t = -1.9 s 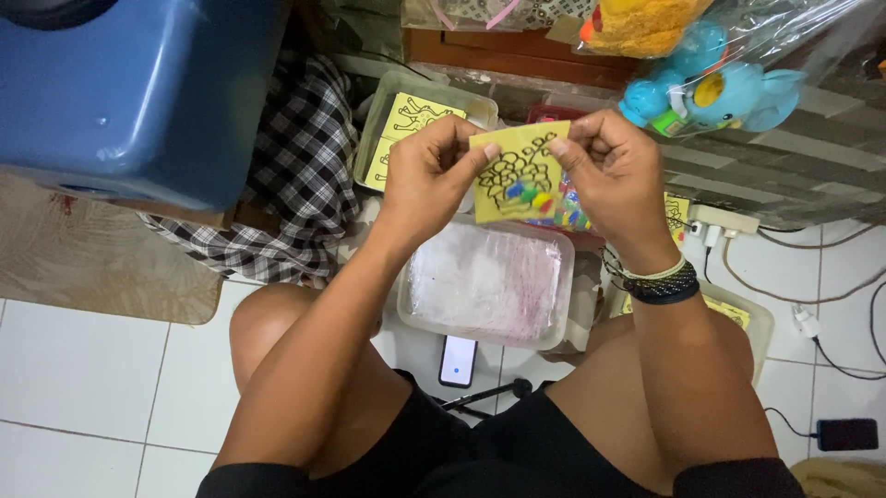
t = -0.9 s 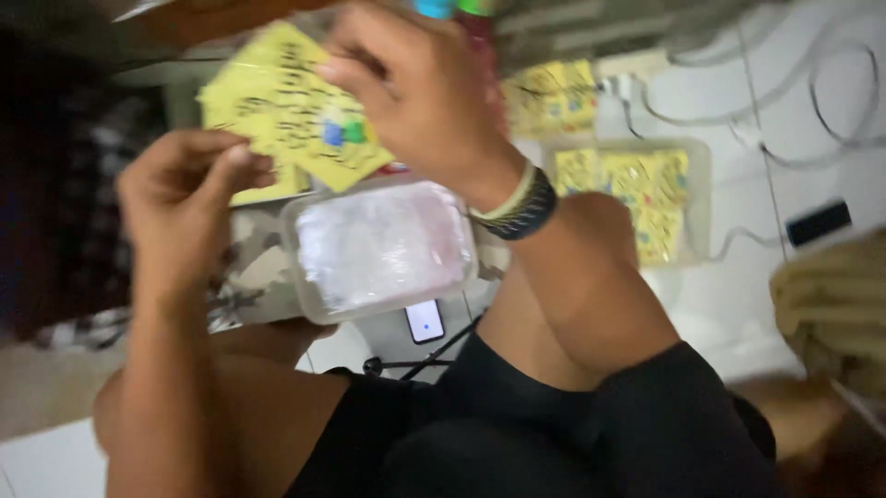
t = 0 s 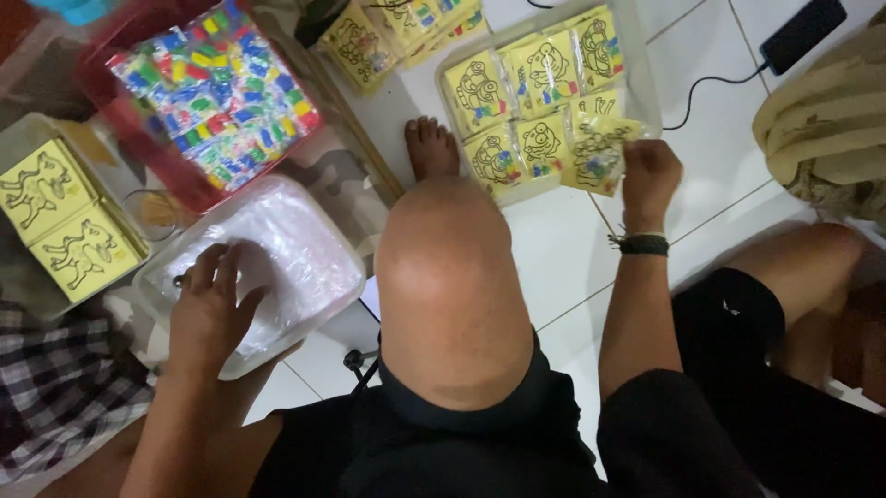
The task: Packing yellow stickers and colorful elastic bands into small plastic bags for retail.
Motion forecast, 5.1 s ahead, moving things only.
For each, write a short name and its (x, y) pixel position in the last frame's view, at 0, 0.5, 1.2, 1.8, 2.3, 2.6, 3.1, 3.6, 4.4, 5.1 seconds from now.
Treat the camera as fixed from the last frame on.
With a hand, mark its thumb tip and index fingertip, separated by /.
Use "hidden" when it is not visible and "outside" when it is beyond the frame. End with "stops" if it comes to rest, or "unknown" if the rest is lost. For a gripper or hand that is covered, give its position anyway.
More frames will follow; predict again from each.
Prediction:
bagged yellow flower sticker with colorful bands: (598, 152) (533, 146) hidden hidden hidden hidden hidden hidden hidden hidden
yellow deer sticker: (42, 190) (42, 190) (42, 190) (42, 190) (42, 190) (42, 190) hidden hidden hidden (63, 199)
small clear plastic bag: hidden hidden hidden (13, 314) outside (10, 267) outside outside outside outside
left hand: (263, 291)/(239, 249) (253, 299)/(238, 262) (178, 306)/(181, 275) (30, 365)/outside (19, 281)/(8, 254) (37, 276)/(19, 251) outside outside outside outside
right hand: (627, 146)/(628, 151) (547, 142)/(555, 130) (512, 76)/(509, 82) (8, 269)/(0, 261) outside (2, 278)/outside (13, 206)/outside (48, 209)/(50, 210) outside outside

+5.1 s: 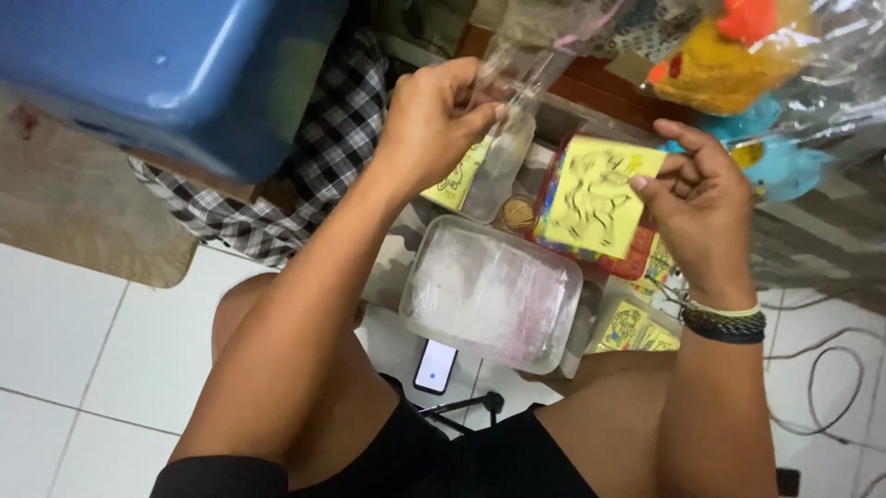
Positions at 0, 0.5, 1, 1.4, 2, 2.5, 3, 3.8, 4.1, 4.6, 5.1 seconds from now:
yellow deer sticker: (601, 195) (738, 142) (676, 152) (718, 132) (642, 165) (719, 135) (625, 264) (615, 253) (601, 223) (562, 264) (560, 269)
small clear plastic bag: (523, 72) (561, 226) (553, 221) (558, 221) (564, 240) (585, 158) (586, 167) (582, 141) (575, 128) (563, 171) (565, 179)
left hand: (497, 112)/(501, 101) (556, 213)/(567, 203) (559, 213)/(567, 203) (558, 216)/(572, 206) (560, 219)/(572, 213) (557, 190)/(571, 174) (543, 194)/(584, 141) (548, 174)/(574, 145) (550, 169)/(566, 148) (569, 179)/(578, 160) (573, 168)/(567, 170)
right hand: (639, 181)/(661, 129) (798, 159)/(824, 161) (736, 156)/(769, 158) (775, 153)/(808, 155) (705, 168)/(740, 163) (775, 150)/(823, 135) (641, 223)/(634, 153) (633, 216)/(612, 205) (635, 193)/(613, 193) (576, 221)/(590, 242) (569, 231)/(590, 250)

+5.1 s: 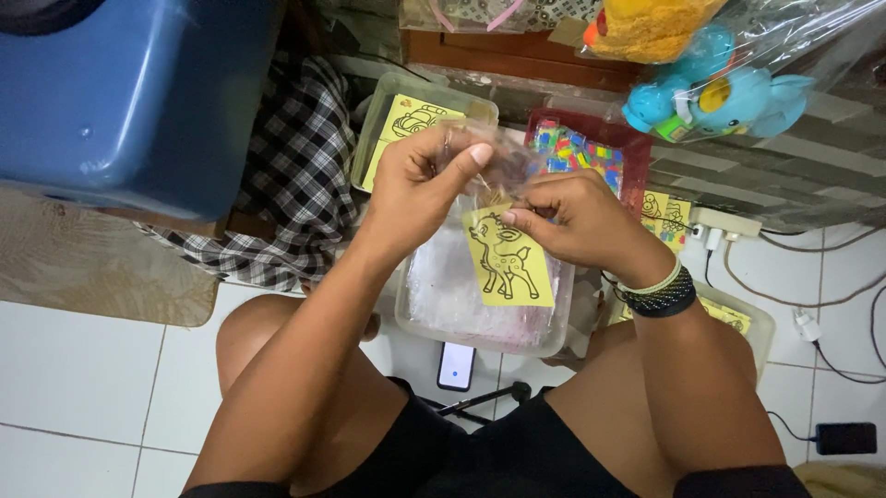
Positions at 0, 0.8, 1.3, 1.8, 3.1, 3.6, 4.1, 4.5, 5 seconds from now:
yellow deer sticker: (508, 256) (511, 219) (525, 205) (522, 237) (583, 113) (574, 116) (598, 108) (577, 117) (552, 136)
small clear plastic bag: (491, 166) (509, 129) (492, 113) (530, 151) (496, 198) (496, 223) (500, 228) (496, 220) (499, 227)
left hand: (492, 154)/(488, 158) (527, 198)/(506, 130) (467, 145)/(487, 119) (510, 194)/(515, 140) (502, 188)/(505, 185) (512, 210)/(520, 203) (507, 206)/(522, 186) (502, 207)/(522, 183) (499, 203)/(511, 189)
right hand: (511, 216)/(537, 231) (512, 185)/(524, 194) (527, 187)/(539, 183) (532, 190)/(547, 206) (645, 117)/(668, 107) (635, 118)/(656, 110) (660, 110)/(693, 108) (635, 121)/(662, 112) (611, 131)/(627, 122)

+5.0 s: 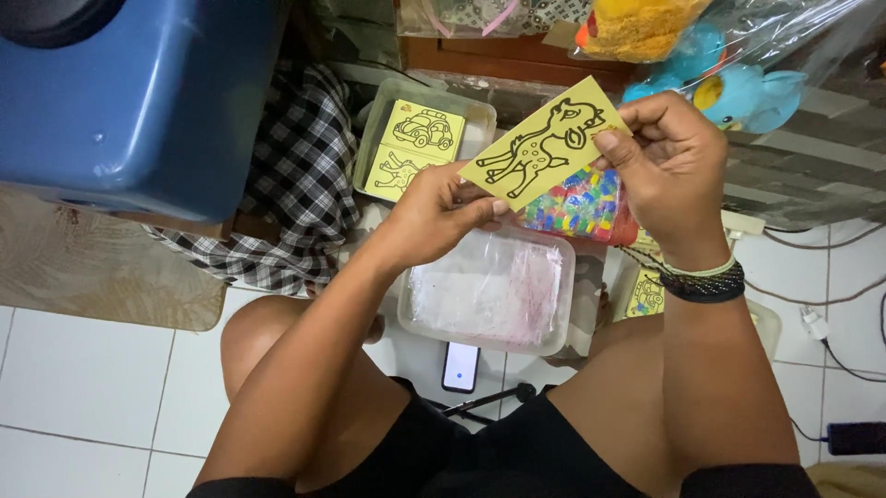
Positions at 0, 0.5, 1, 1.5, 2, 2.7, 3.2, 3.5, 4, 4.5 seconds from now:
yellow deer sticker: (545, 144) (552, 127) (551, 129) (556, 125) (547, 128) (552, 129) (580, 114) (564, 110) (532, 146) (505, 188)
small clear plastic bag: (496, 232) (491, 220) (498, 219) (493, 213) (487, 205) (499, 206) (482, 201) (480, 201) (480, 226) (495, 212)
left hand: (496, 209)/(507, 196) (482, 181)/(501, 175) (485, 183)/(491, 136) (491, 177)/(493, 171) (471, 155)/(483, 151) (472, 159)/(483, 161) (458, 144)/(470, 152) (475, 169)/(476, 144) (485, 186)/(489, 164) (492, 206)/(493, 199)
right hand: (601, 139)/(616, 130) (593, 138)/(607, 102) (581, 142)/(592, 103) (583, 135)/(598, 106) (574, 134)/(593, 107) (583, 131)/(585, 110) (600, 125)/(604, 108) (596, 121)/(601, 104) (563, 142)/(566, 102) (530, 165)/(531, 132)

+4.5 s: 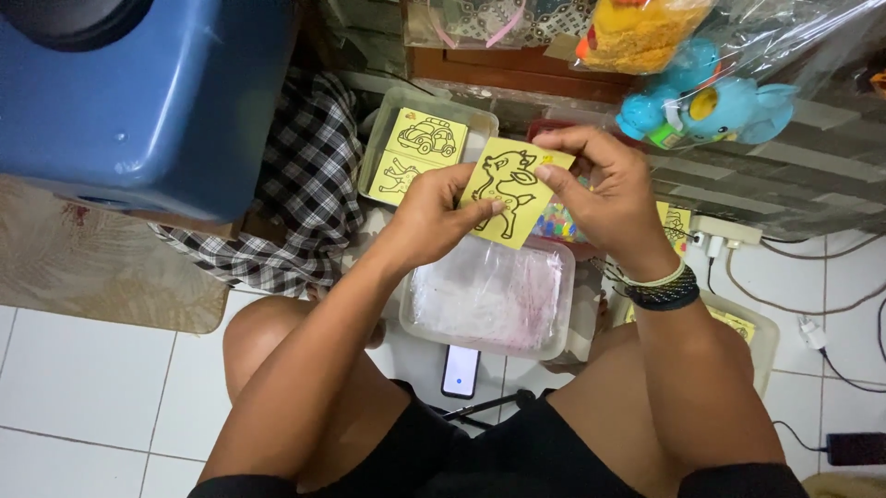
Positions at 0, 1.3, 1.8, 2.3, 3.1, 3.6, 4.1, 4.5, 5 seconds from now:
yellow deer sticker: (512, 191) (475, 235) (489, 200) (490, 189) (452, 177) (419, 155) (408, 152) (404, 154) (406, 163)
small clear plastic bag: (501, 214) (481, 217) (493, 185) (495, 167) (455, 152) (419, 131) (408, 122) (403, 121) (407, 134)
left hand: (499, 208)/(499, 201) (494, 190)/(497, 149) (496, 178)/(491, 137) (483, 176)/(482, 172) (442, 168)/(442, 152) (408, 145)/(408, 134) (397, 139)/(396, 132) (390, 141)/(392, 136) (396, 148)/(397, 146)
right hand: (538, 168)/(540, 136) (510, 211)/(507, 192) (520, 180)/(523, 179) (536, 178)/(539, 139) (543, 166)/(547, 135) (492, 232)/(486, 227) (486, 230)/(483, 228) (504, 228)/(495, 228) (509, 207)/(512, 202)

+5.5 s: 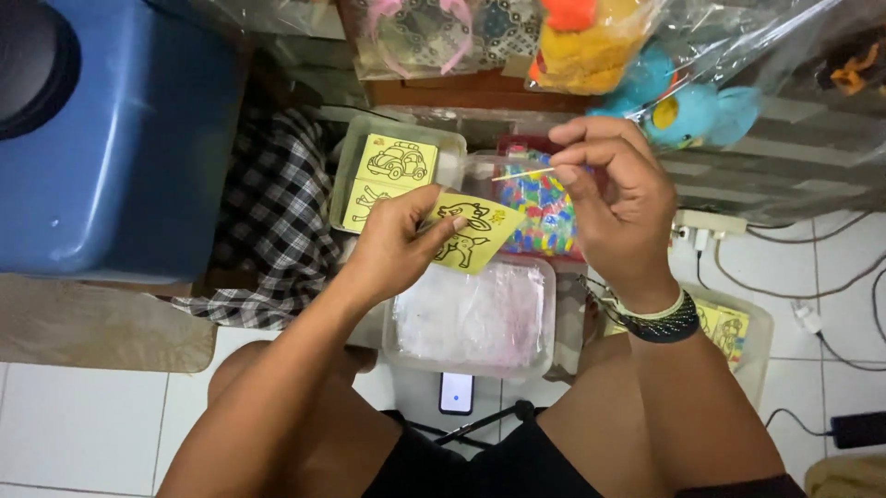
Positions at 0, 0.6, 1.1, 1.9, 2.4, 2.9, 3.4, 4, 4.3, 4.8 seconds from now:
yellow deer sticker: (471, 231) (485, 239) (484, 243) (482, 225) (518, 246) (500, 214) (457, 224) (460, 226) (467, 216) (465, 213)
small clear plastic bag: (478, 214) (490, 224) (489, 225) (481, 214) (513, 224) (505, 191) (458, 199) (459, 221) (466, 212) (464, 209)
thin wooden stick: (523, 174) (526, 194) (498, 204) hidden hidden hidden hidden hidden hidden hidden
left hand: (457, 223)/(456, 222) (470, 228)/(469, 228) (475, 232)/(475, 231) (475, 231)/(472, 185) (445, 204)/(418, 126) (458, 211)/(440, 152) (437, 206)/(446, 178) (440, 199)/(440, 187) (439, 198)/(442, 188) (433, 194)/(434, 192)
right hand: (555, 163)/(551, 166) (543, 176)/(542, 181) (501, 197)/(501, 192) (517, 184)/(515, 204) (528, 174)/(531, 191) (539, 156)/(534, 171) (494, 199)/(525, 106) (492, 199)/(489, 185) (497, 190)/(504, 190) (499, 187)/(511, 192)

